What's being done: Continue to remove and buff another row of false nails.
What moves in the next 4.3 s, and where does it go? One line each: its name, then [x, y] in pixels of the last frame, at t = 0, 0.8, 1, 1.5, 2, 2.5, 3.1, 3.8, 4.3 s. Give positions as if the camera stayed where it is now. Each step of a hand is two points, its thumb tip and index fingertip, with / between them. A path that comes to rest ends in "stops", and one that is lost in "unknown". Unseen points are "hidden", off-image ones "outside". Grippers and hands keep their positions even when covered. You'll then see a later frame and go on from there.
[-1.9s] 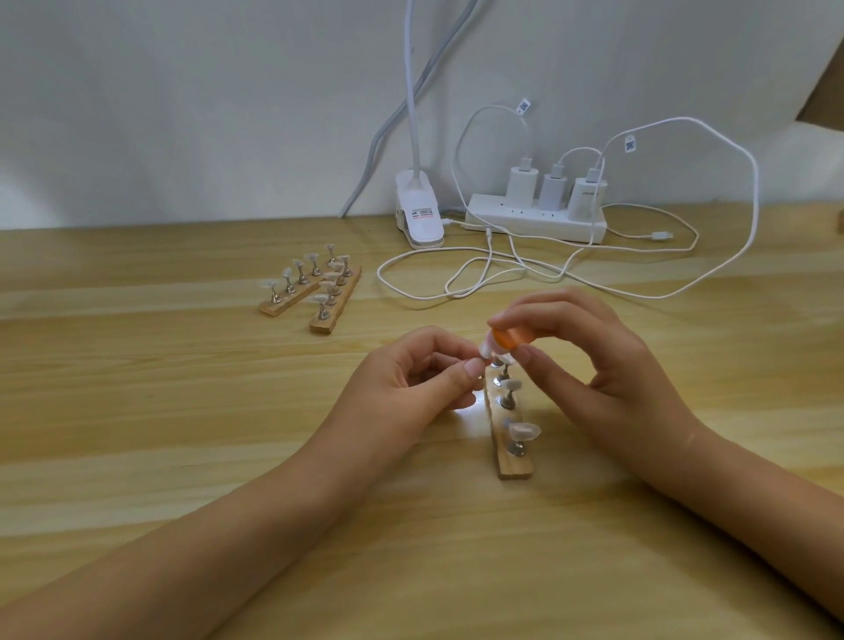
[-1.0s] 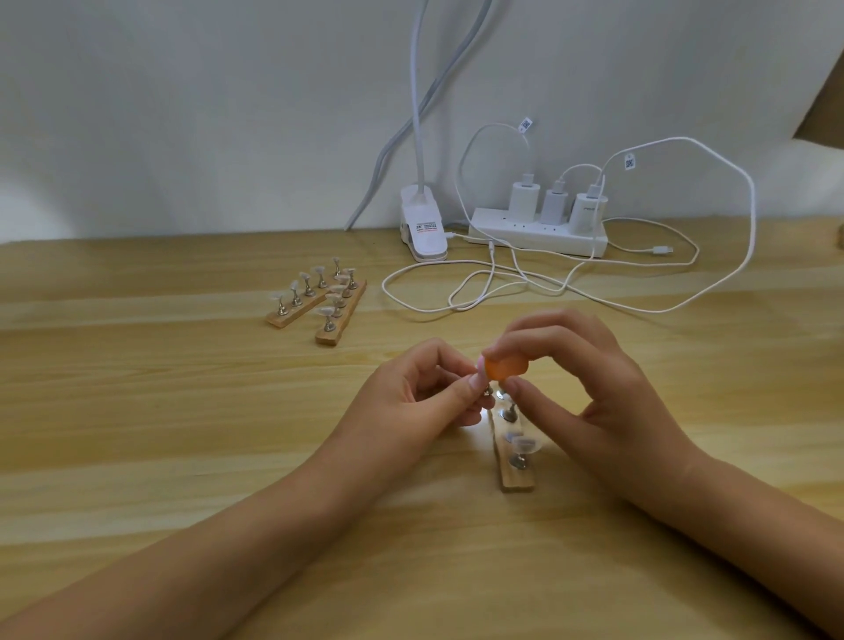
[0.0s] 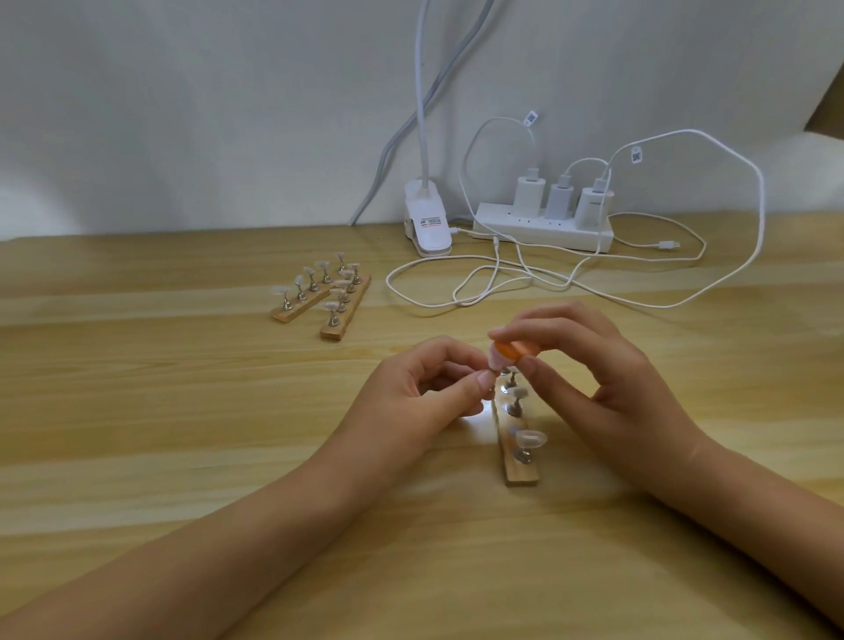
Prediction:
right hand: [515, 358]/[494, 334] [522, 360]/[487, 338] [521, 357]/[495, 332] [517, 363]/[507, 329] [516, 370]/[509, 348] [512, 376]/[508, 355] [525, 361]/[501, 333] stops

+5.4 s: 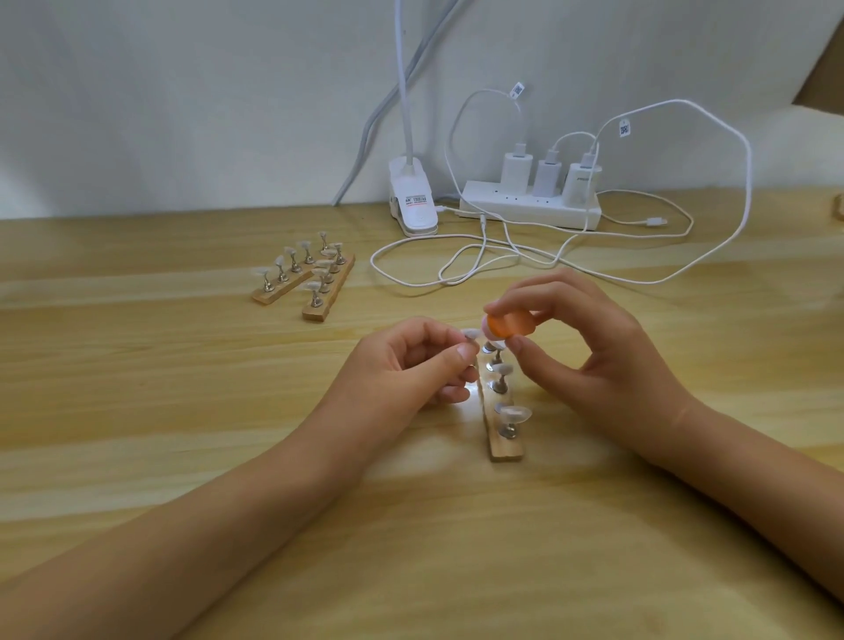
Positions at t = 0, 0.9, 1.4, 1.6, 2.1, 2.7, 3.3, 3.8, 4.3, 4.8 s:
orange and pink nail buffer: [506, 325] [522, 305] [520, 307] [527, 298] [541, 283] [550, 268] [495, 332] [492, 328] [512, 301] [487, 334]
false nail on metal peg: [471, 339] [505, 383] [506, 394] [511, 400] [520, 401] stops
false nail on metal peg: [512, 421] [512, 421] [512, 421] [512, 421] [545, 421] [494, 364] [482, 344] [481, 341] [475, 326] [467, 324]
left hand: [467, 351]/[474, 352] [505, 389]/[501, 389] [501, 396]/[510, 394] [492, 419]/[501, 410] [549, 442]/[552, 418] [501, 386]/[509, 383] [479, 357]/[489, 355] [482, 355]/[486, 353] [481, 348]/[483, 341] [472, 343]/[479, 340]
right hand: [509, 339]/[491, 310] [517, 318]/[511, 289] [513, 323]/[506, 292] [523, 313]/[515, 283] [553, 284]/[533, 264] [562, 276]/[536, 246] [504, 335]/[479, 306] [508, 334]/[476, 303] [516, 306]/[498, 275] [502, 336]/[475, 302]

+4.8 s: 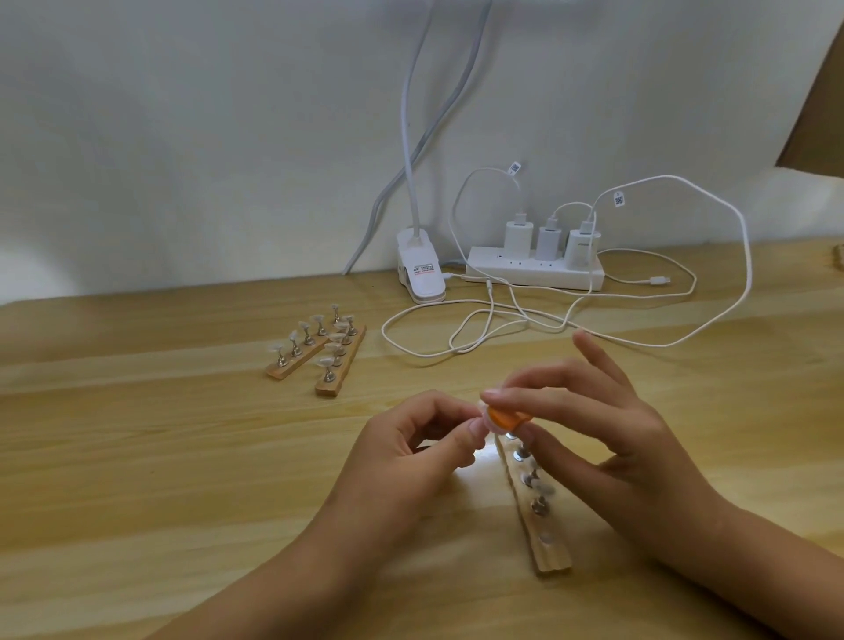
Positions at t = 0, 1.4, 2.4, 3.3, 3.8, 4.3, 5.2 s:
orange and pink nail buffer: [504, 417] [499, 421] [500, 425] [511, 402] [531, 366] [598, 336] [533, 386]
false nail on metal peg: [484, 414] [486, 430] [491, 438] [491, 419] [480, 404] [465, 393] [488, 400]
left hand: [489, 428]/[495, 423] [495, 427]/[499, 428] [506, 444]/[512, 440] [491, 433]/[501, 425] [486, 424]/[493, 408] [454, 414]/[473, 399] [486, 424]/[496, 406]
right hand: [519, 418]/[489, 384] [522, 416]/[485, 393] [534, 415]/[489, 388] [530, 409]/[500, 373] [538, 386]/[517, 351] [595, 332]/[592, 329] [534, 393]/[512, 360]

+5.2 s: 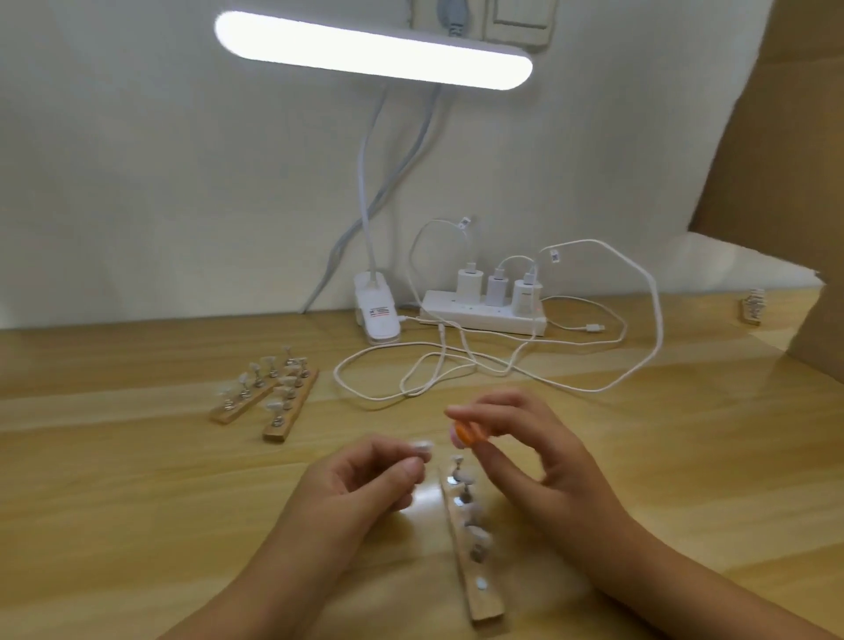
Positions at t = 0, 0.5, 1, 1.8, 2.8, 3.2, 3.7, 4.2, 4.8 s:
orange and pink nail buffer: [466, 434] [441, 464] [443, 455] [451, 445] [441, 456] [438, 468] [435, 470] [466, 427] [443, 465]
false nail on metal peg: [421, 450] [420, 463] [424, 466] [423, 459] [424, 467] [420, 474] [420, 474] [429, 467] [429, 472]
left hand: [420, 474]/[431, 454] [425, 473]/[426, 475] [430, 481]/[431, 476] [423, 472]/[434, 463] [428, 481]/[439, 484] [429, 480]/[438, 490] [434, 480]/[438, 486] [437, 480]/[440, 471] [427, 479]/[434, 475]
right hand: [468, 441]/[447, 410] [463, 467]/[429, 434] [455, 468]/[429, 429] [458, 458]/[435, 425] [456, 464]/[429, 431] [451, 470]/[424, 438] [453, 470]/[423, 440] [479, 436]/[451, 408] [464, 458]/[426, 440]

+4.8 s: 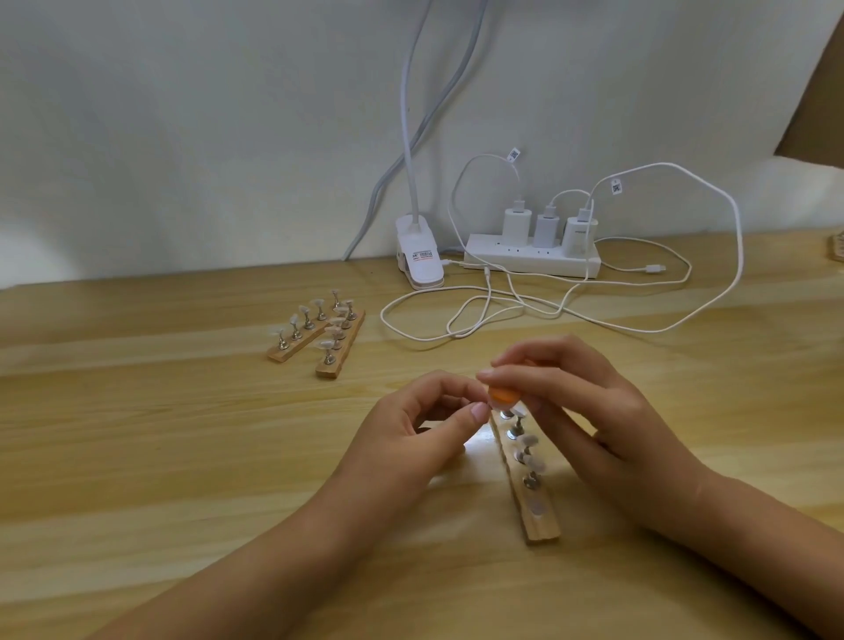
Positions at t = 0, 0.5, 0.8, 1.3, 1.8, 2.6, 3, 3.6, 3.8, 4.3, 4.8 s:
orange and pink nail buffer: [504, 396] [496, 399] [505, 391] [512, 382] [498, 404] [506, 408] [513, 402] [508, 406] [524, 390] [518, 392] [514, 401]
left hand: [488, 410]/[495, 406] [484, 408]/[495, 407] [488, 413]/[495, 413] [487, 408]/[493, 409] [492, 418]/[496, 420] [498, 422]/[504, 423] [497, 419]/[501, 423] [498, 414]/[501, 414] [489, 416]/[501, 416] [487, 410]/[497, 407] [493, 412]/[498, 414]
right hand: [525, 390]/[486, 371] [515, 397]/[479, 377] [520, 390]/[486, 367] [526, 381]/[496, 357] [514, 402]/[484, 379] [519, 405]/[488, 386] [516, 408]/[488, 381] [509, 415]/[488, 378] [521, 403]/[499, 366] [510, 407]/[499, 369] [504, 412]/[497, 376]

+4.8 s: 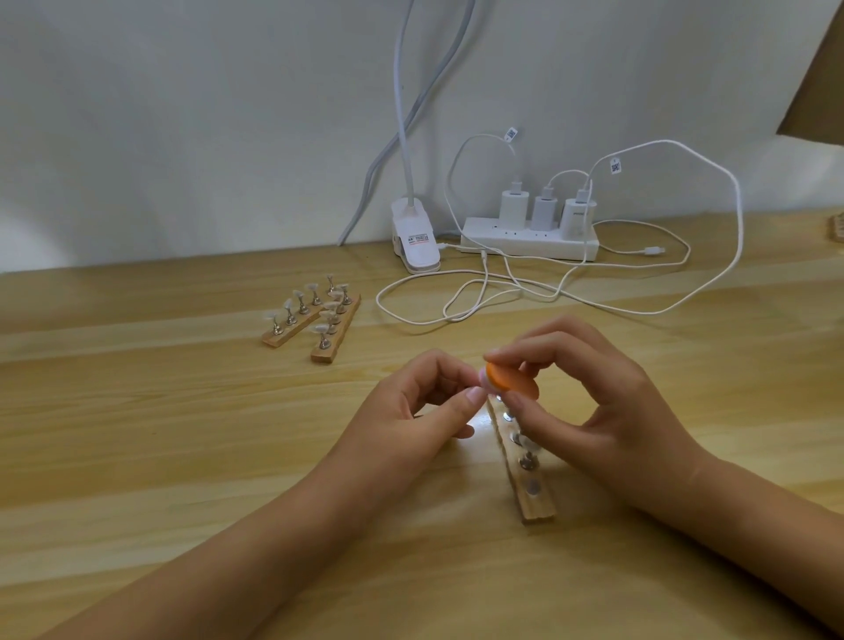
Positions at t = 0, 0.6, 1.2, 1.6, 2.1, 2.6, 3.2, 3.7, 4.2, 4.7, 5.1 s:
orange and pink nail buffer: [509, 381] [526, 334] [504, 359] [505, 361] [501, 365] [527, 360] [531, 361] [522, 367] [518, 378] [517, 378] [524, 378]
false nail on metal peg: [484, 381] [492, 380] [489, 379] [483, 375] [485, 379] [490, 378] [504, 392] [504, 401] [505, 410] [504, 398] [508, 402]
left hand: [488, 393]/[494, 395] [499, 391]/[498, 395] [489, 395]/[489, 394] [483, 394]/[476, 392] [486, 394]/[480, 396] [494, 397]/[497, 382] [504, 406]/[508, 396] [509, 417]/[508, 417] [504, 423]/[517, 410] [507, 413]/[513, 409] [502, 409]/[511, 399]
right hand: [500, 393]/[492, 357] [522, 353]/[526, 328] [517, 368]/[502, 332] [512, 369]/[506, 329] [506, 374]/[499, 335] [526, 355]/[508, 335] [539, 344]/[511, 328] [522, 350]/[524, 336] [511, 361]/[523, 343] [517, 358]/[519, 349] [526, 352]/[521, 348]

